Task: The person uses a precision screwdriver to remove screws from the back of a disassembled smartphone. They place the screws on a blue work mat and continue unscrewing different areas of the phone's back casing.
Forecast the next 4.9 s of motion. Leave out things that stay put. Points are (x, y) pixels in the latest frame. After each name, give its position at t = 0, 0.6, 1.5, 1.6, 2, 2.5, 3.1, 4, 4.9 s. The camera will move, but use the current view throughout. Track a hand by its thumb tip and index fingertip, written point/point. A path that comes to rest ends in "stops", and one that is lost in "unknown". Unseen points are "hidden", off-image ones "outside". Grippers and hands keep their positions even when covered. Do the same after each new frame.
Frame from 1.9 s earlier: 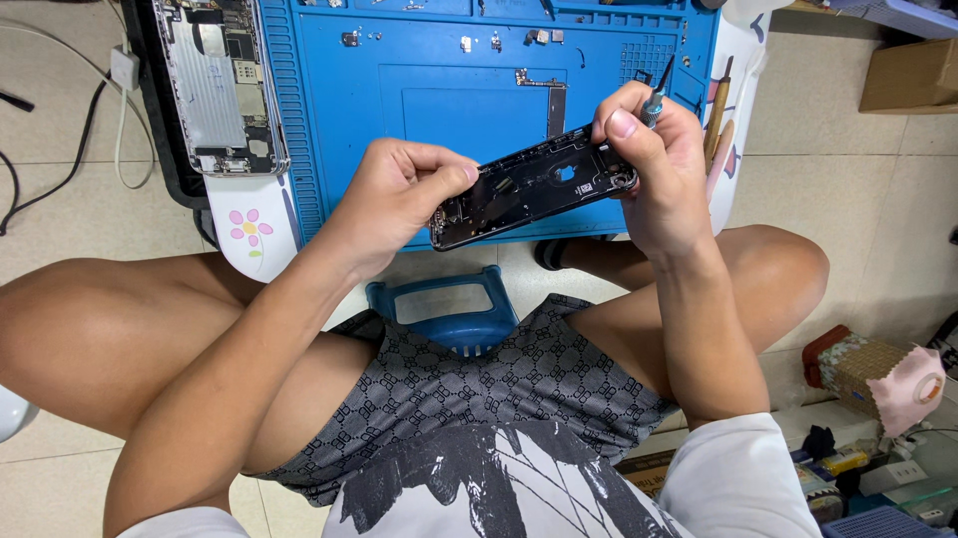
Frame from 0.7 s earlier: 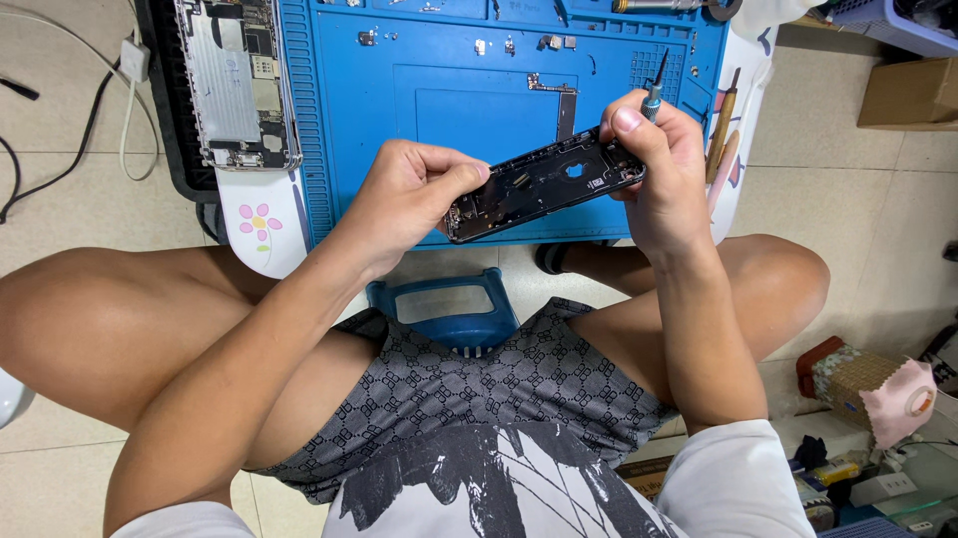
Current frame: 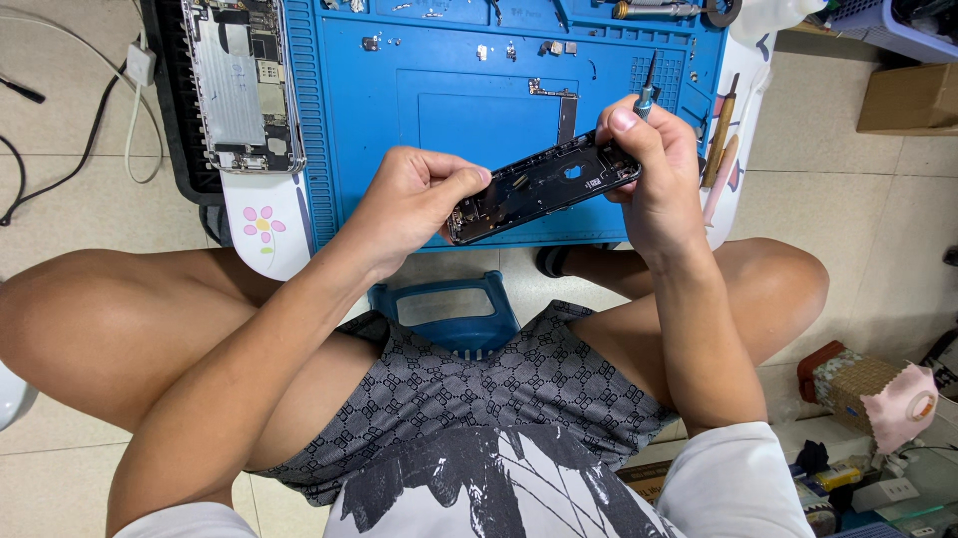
black phone back casing: (543, 184) (544, 187) (492, 119) (429, 62) (307, 14) (294, 21) (329, 39) (473, 151) (479, 141)
light blue precision screwdriver: (642, 108) (640, 107) (631, 100) (605, 91) (522, 49) (500, 36) (504, 35) (638, 147) (591, 177)
left hand: (487, 174)/(498, 190) (485, 175)/(499, 184) (421, 113)/(434, 102) (348, 59)/(365, 55) (211, 12)/(231, 9) (202, 18)/(224, 19) (244, 36)/(265, 49) (432, 130)/(438, 128) (479, 145)/(489, 140)
right hand: (616, 115)/(607, 143) (615, 114)/(606, 143) (654, 87)/(626, 81) (611, 89)/(607, 81) (506, 48)/(505, 33) (489, 34)/(485, 20) (496, 32)/(490, 21) (622, 137)/(622, 122) (574, 171)/(570, 158)

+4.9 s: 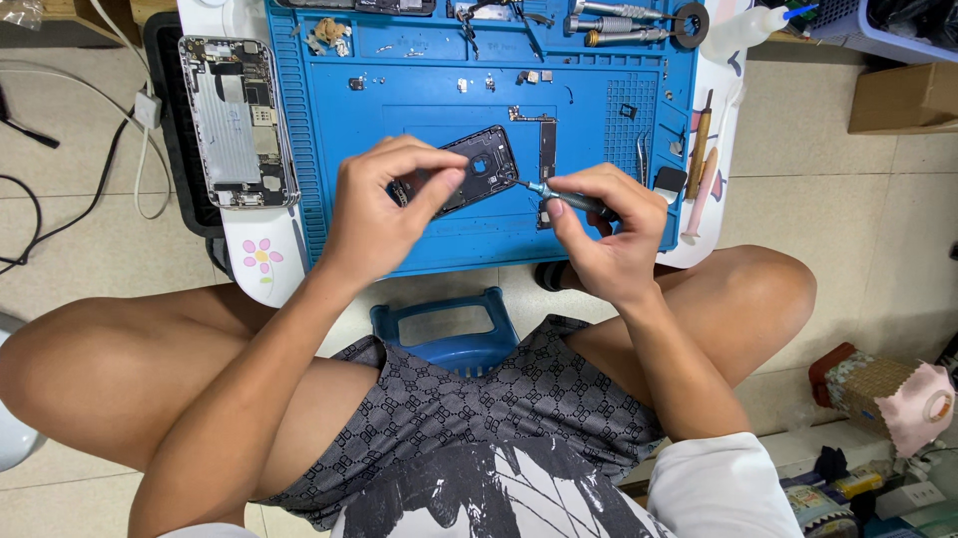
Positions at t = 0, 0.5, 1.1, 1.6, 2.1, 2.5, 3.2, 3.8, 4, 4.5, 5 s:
light blue precision screwdriver: (566, 197) (550, 207) (565, 225) (564, 226) (561, 224) (557, 227) (566, 208) (549, 198) stops
left hand: (458, 173)/(467, 167) (494, 202)/(499, 193) (505, 219)/(509, 214) (508, 222)/(512, 220) (501, 212)/(511, 217) (494, 208)/(507, 214) (473, 193)/(476, 166) (411, 169)/(410, 160) stops
right hand: (550, 192)/(545, 180) (544, 207)/(539, 203) (565, 224)/(557, 228) (564, 228)/(556, 230) (561, 221)/(552, 229) (562, 218)/(542, 211) (550, 204)/(547, 194) (535, 193)/(531, 183) stops

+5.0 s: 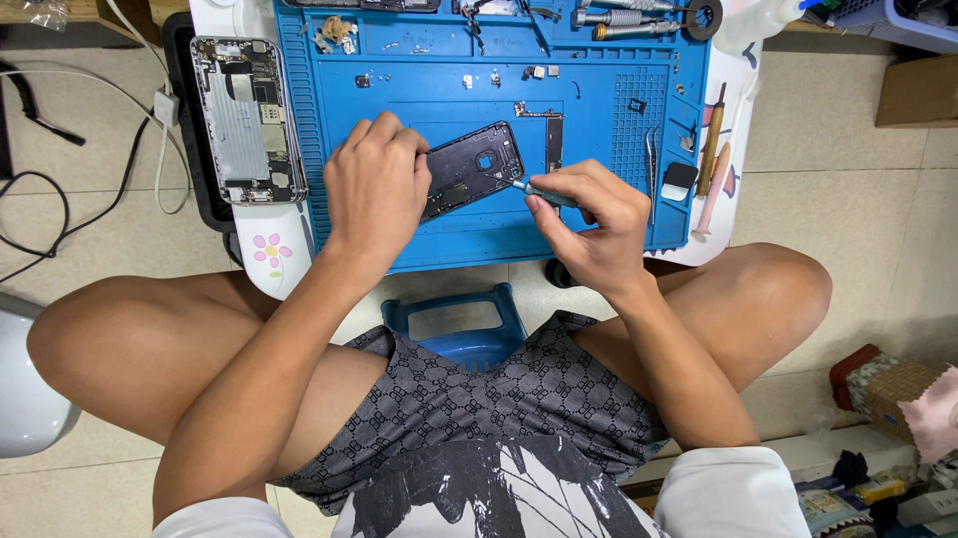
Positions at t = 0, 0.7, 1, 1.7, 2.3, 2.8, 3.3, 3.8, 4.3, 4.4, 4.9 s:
black phone back casing: (461, 172) (465, 165) (460, 151) (525, 170) (534, 177) (534, 177) (534, 177) (532, 176) (537, 164) (536, 163) (530, 159)
light blue precision screwdriver: (546, 194) (552, 189) (555, 188) (549, 212) (541, 226) stops
left hand: (417, 160)/(420, 154) (418, 154)/(422, 150) (413, 144)/(427, 136) (463, 184)/(477, 162) (471, 188)/(485, 168) (470, 190)/(483, 168) (470, 191)/(483, 167) (470, 191)/(483, 166) (460, 185)/(476, 158) (458, 188)/(473, 159) (462, 195)/(470, 167)
right hand: (532, 190)/(527, 180) (538, 183)/(533, 174) (539, 183)/(535, 174) (547, 210)/(543, 198) (534, 220)/(535, 213) (530, 220)/(528, 212) (529, 218)/(528, 210) (529, 218)/(527, 210) (530, 229)/(547, 221) (534, 229)/(549, 225) (546, 230)/(555, 214)

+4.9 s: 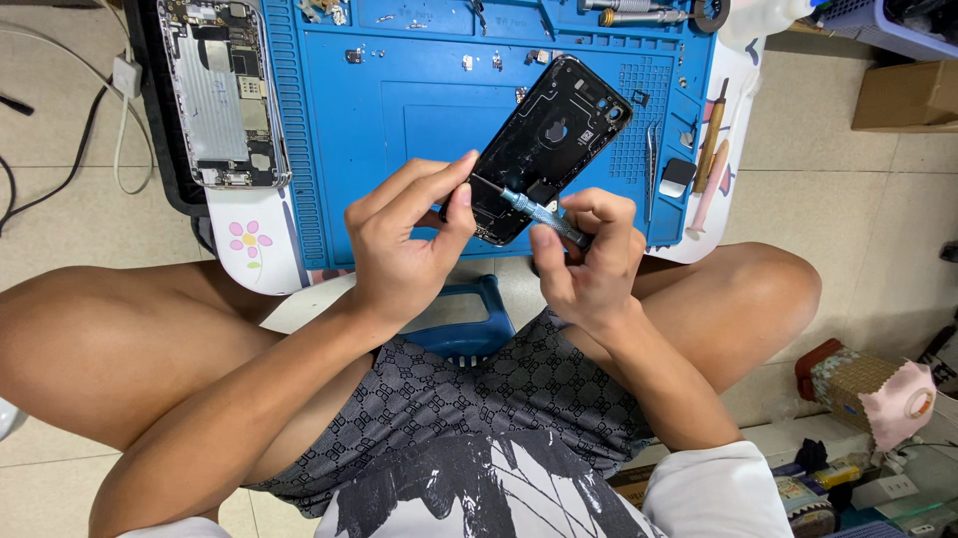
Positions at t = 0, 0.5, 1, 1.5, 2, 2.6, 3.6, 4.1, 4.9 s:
black phone back casing: (542, 151) (547, 153) (535, 151) (539, 150) (538, 153) (539, 156) (544, 170) (527, 170) (482, 173)
light blue precision screwdriver: (543, 215) (546, 216) (540, 214) (543, 215) (541, 217) (545, 214) (531, 214) (535, 214) (629, 140)
left hand: (464, 187)/(475, 156) (469, 193)/(480, 161) (463, 191)/(476, 158) (468, 191)/(479, 160) (469, 191)/(481, 162) (470, 192)/(481, 160) (476, 197)/(496, 169) (465, 200)/(479, 171) (432, 160)/(449, 142)
right hand: (550, 226)/(560, 209) (547, 220)/(562, 214) (544, 215)/(555, 220) (536, 221)/(556, 216) (543, 217)/(548, 219) (534, 217)/(549, 219) (544, 200)/(543, 250) (537, 205)/(544, 228) (632, 129)/(621, 140)

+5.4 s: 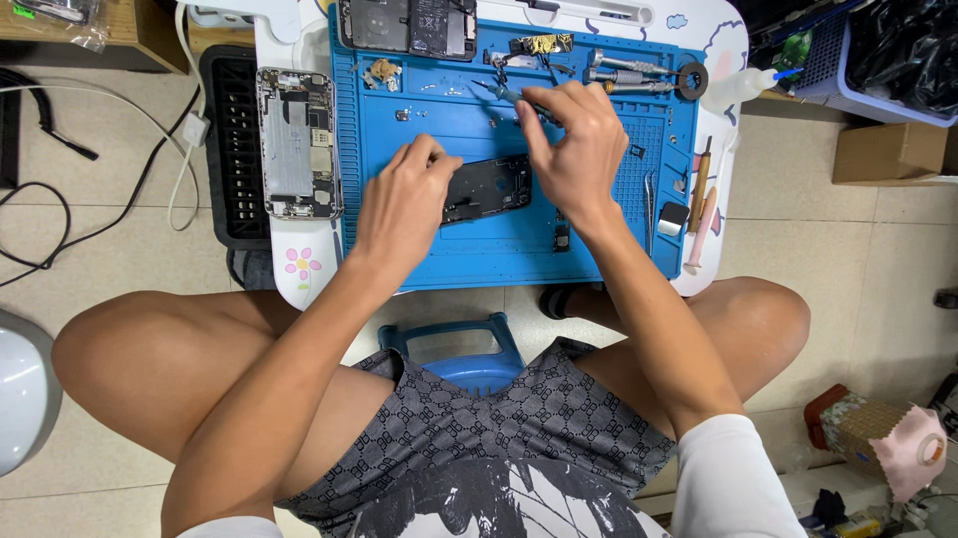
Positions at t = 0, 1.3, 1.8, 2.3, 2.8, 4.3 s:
light blue precision screwdriver: (525, 103) (582, 186) (576, 215) (589, 246) (591, 252) (581, 250)
left hand: (439, 179)/(455, 162) (499, 185)/(499, 168) (514, 205)/(518, 198) (530, 229)/(536, 225) (534, 233)/(537, 231) (526, 235)/(528, 228)
right hand: (523, 101)/(524, 95) (578, 182)/(582, 171) (580, 218)/(583, 208) (599, 252)/(605, 242) (605, 256)/(607, 248) (587, 252)/(585, 245)

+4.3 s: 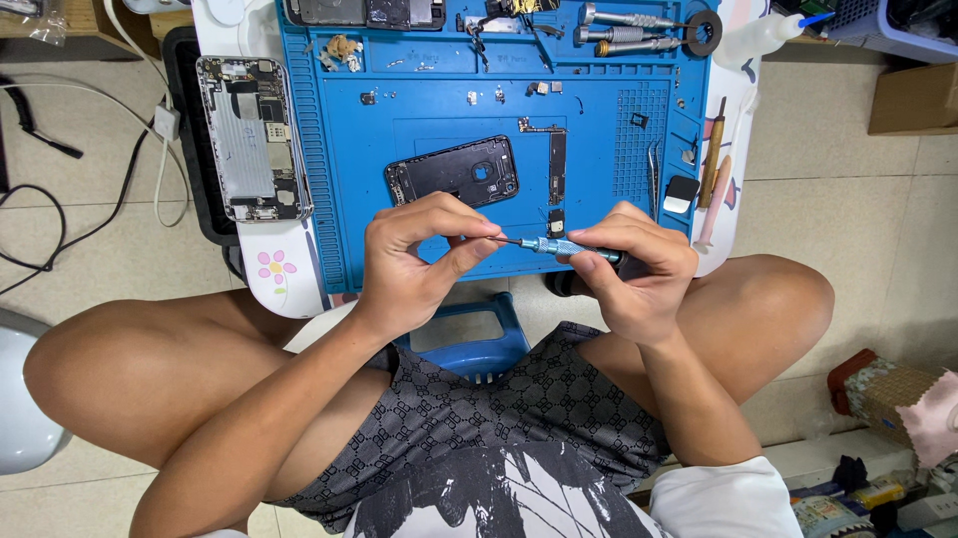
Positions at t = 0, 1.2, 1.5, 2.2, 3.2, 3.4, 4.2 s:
black phone back casing: (452, 178) (458, 185) (498, 179) (549, 170) stops
light blue precision screwdriver: (566, 247) (608, 206) (587, 212) (554, 251) (548, 248) stops
left hand: (499, 237)/(501, 229) (426, 166)/(426, 165) (445, 178)/(461, 159) (495, 218)/(492, 165) stops
right hand: (572, 249)/(570, 240) (616, 207)/(610, 195) (597, 216)/(597, 206) (555, 252)/(557, 249) (548, 252)/(552, 248) stops

